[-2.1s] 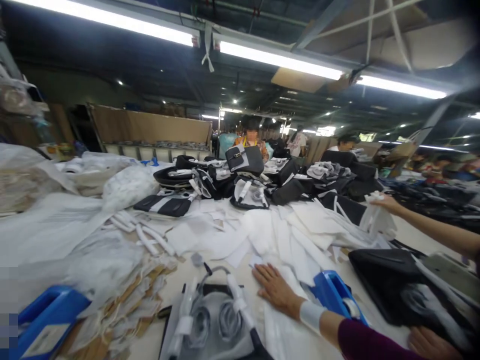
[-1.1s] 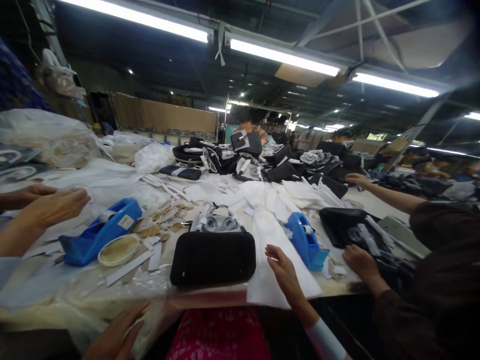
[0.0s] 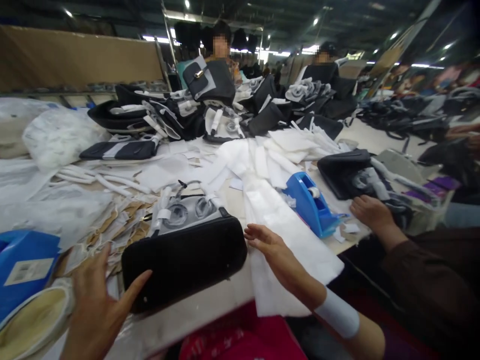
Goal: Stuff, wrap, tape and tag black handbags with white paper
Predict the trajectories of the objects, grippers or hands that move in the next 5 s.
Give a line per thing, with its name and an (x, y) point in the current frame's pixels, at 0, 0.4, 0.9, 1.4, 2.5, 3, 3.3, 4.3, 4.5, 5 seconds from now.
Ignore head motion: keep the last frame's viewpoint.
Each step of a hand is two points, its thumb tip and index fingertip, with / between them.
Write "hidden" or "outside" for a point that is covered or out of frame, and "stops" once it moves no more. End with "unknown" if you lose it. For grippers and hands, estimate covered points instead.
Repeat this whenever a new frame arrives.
left hand: (145, 268)/(113, 240) (225, 237)/(214, 217) (222, 238)/(215, 214) (221, 244)/(217, 211) (227, 259)/(229, 220) (227, 261)/(228, 251) (226, 266)/(231, 267) (101, 353)/(97, 329) (125, 306)/(118, 287) (131, 312)/(126, 292)
right hand: (251, 241)/(248, 226) (251, 252)/(243, 237) (241, 262)/(239, 241) (240, 258)/(241, 247) (240, 260)/(240, 248) (241, 260)/(241, 249) (240, 260)/(241, 249) (230, 269)/(236, 241) (230, 270)/(235, 243) (231, 274)/(233, 242)

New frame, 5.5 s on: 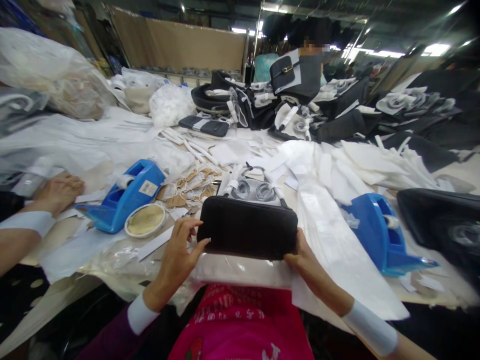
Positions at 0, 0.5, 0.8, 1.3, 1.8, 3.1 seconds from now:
left hand: (206, 238)/(203, 224) (208, 241)/(210, 244) (207, 242)/(209, 242) (190, 263)/(194, 264) (206, 248)/(208, 254) (207, 309)/(215, 299)

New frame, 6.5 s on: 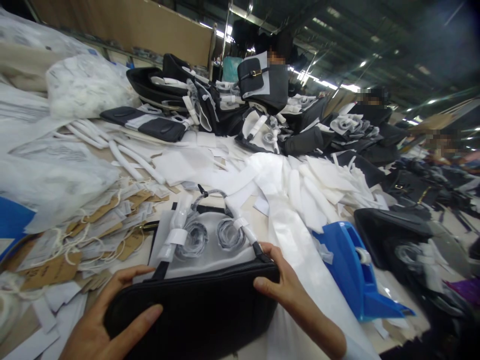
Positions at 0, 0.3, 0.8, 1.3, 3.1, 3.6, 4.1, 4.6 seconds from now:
black handbag with wrapped straps: (197, 295) (198, 295) (198, 298) (200, 296) (207, 288) (202, 269) (202, 267) (200, 274)
left hand: (157, 297)/(144, 273) (157, 296)/(145, 275) (163, 284)/(150, 274) (164, 277)/(153, 272) (225, 213)/(222, 213) stops
right hand: (255, 281)/(257, 259) (252, 279)/(259, 250) (247, 259)/(257, 255) (241, 258)/(250, 260) (244, 267)/(253, 258) (289, 223)/(295, 219) (289, 214)/(286, 212) (294, 207)/(291, 205)

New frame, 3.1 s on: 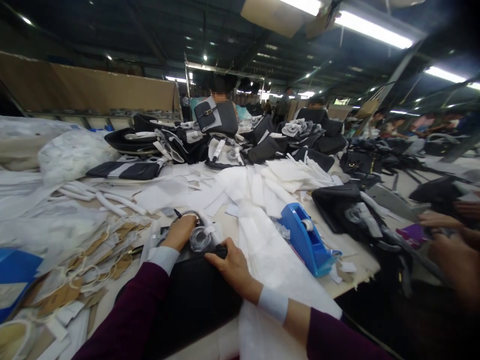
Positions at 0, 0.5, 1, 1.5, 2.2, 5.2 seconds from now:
black handbag with wrapped straps: (187, 283) (186, 274) (186, 273) (184, 278) (181, 282) (186, 276)
long white tissue paper strip: hidden hidden (258, 242) (258, 240) (268, 264) hidden
left hand: (198, 223)/(197, 225) (195, 222)/(197, 226) (195, 222)/(196, 226) (196, 222)/(196, 226) (198, 222)/(196, 226) (159, 213)/(163, 214)
right hand: (209, 256)/(220, 249) (248, 217)/(253, 213) (250, 210)/(249, 210) (251, 204)/(250, 203) (279, 257)/(248, 249) unknown

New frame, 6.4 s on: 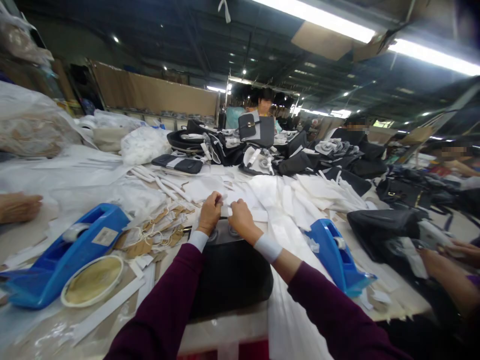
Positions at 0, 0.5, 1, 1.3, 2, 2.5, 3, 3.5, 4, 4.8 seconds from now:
long white tissue paper strip: (225, 211) (216, 209) (218, 207) (220, 229) (222, 253) (225, 268) (227, 277) (229, 292) (233, 349) (231, 348)
left hand: (220, 203)/(221, 201) (218, 221)/(216, 214) (220, 225)/(217, 218) (224, 220)/(221, 218) (220, 220)/(223, 217) (222, 258)/(234, 248) (223, 270)/(238, 261) (230, 283)/(238, 261) (228, 284)/(239, 262) (230, 284)/(237, 259)
right hand: (233, 215)/(231, 210) (222, 207)/(223, 209) (219, 206)/(220, 209) (225, 229)/(217, 237) (233, 281)/(226, 290) (232, 283)/(226, 290) (237, 288)/(229, 293) outside/(233, 340) outside outside

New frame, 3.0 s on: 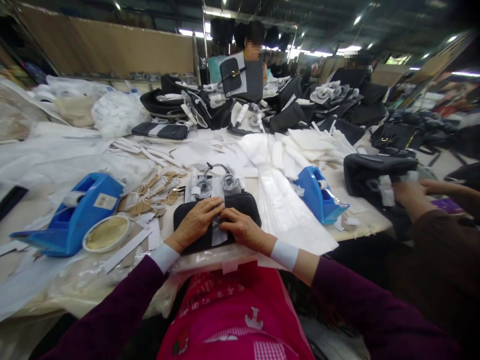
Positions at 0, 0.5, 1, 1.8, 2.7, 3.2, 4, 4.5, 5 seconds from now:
long white tissue paper strip: (218, 220) (221, 231) (226, 262) (225, 262) (216, 227) (216, 223) (220, 224) (218, 215) (219, 212)
left hand: (214, 216)/(227, 207) (222, 224)/(227, 208) (220, 225)/(228, 208) (222, 226)/(226, 206) (218, 226)/(224, 210) (208, 228)/(215, 213) (214, 226)/(220, 215) (216, 227)/(223, 211) (216, 229)/(222, 210)
right hand: (227, 226)/(222, 231) (239, 270)/(228, 260) (231, 273)/(225, 272) (231, 289)/(221, 290) (218, 219)/(211, 227) (218, 201)/(219, 207) (220, 201)/(220, 202) (298, 172)/(292, 170) (336, 193)/(336, 190)

